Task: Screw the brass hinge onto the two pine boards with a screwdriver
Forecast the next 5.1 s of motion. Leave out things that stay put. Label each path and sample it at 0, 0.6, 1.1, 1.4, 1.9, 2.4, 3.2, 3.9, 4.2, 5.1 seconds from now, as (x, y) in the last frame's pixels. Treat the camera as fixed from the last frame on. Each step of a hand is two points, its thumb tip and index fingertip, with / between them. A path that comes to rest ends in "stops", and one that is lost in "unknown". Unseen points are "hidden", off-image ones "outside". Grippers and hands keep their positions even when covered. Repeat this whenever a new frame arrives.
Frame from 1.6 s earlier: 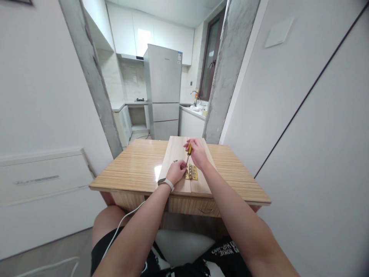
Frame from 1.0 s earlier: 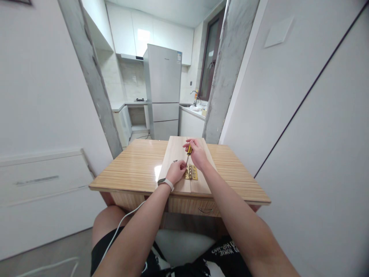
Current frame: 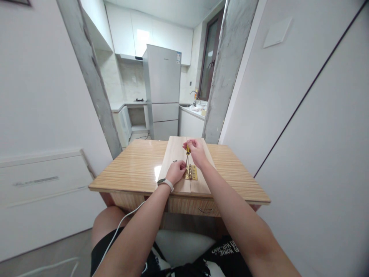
left hand: (185, 169)/(187, 168) (185, 169)/(187, 168) (174, 164)/(177, 159) (178, 171)/(177, 158) (187, 177)/(184, 163) stops

